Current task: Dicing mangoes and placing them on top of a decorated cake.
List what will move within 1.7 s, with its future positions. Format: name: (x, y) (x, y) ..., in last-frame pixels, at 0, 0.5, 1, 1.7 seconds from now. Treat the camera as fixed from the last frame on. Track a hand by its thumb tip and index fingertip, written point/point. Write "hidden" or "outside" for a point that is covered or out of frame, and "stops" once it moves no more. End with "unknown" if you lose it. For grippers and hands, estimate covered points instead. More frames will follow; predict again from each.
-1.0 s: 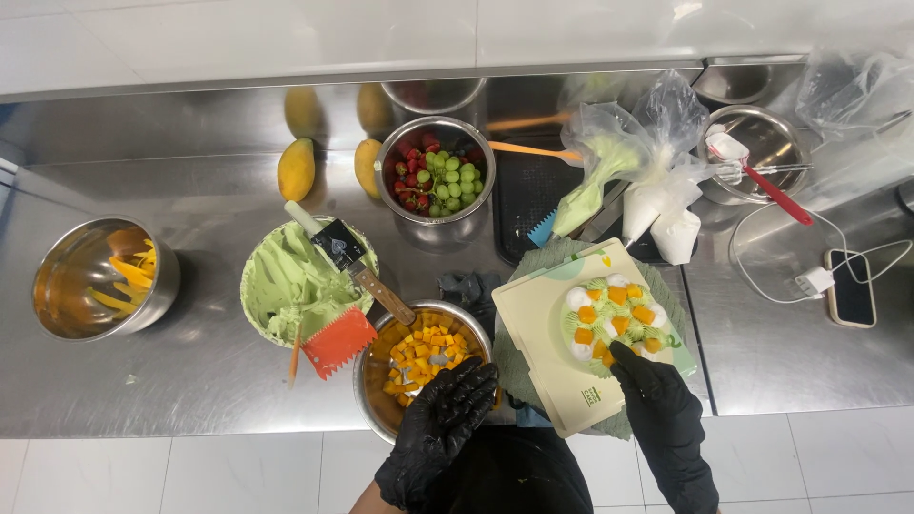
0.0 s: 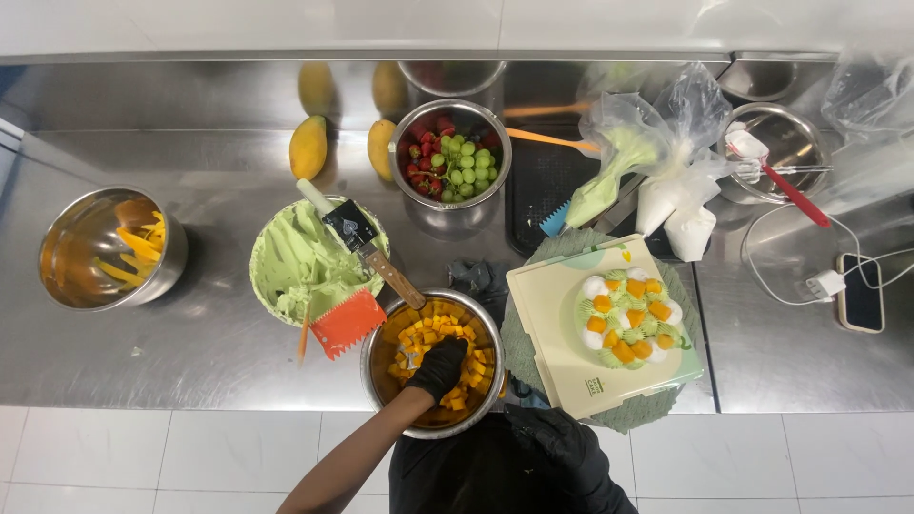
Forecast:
small mango cube: hidden (517, 405) (563, 361) (634, 294)
left hand: (458, 357)/(464, 349) (508, 398)/(514, 377) (538, 362)/(547, 326) (478, 359)/(480, 337)
right hand: (535, 442)/(522, 413) (517, 425)/(514, 383) (614, 335)/(621, 295) (637, 339)/(642, 301)

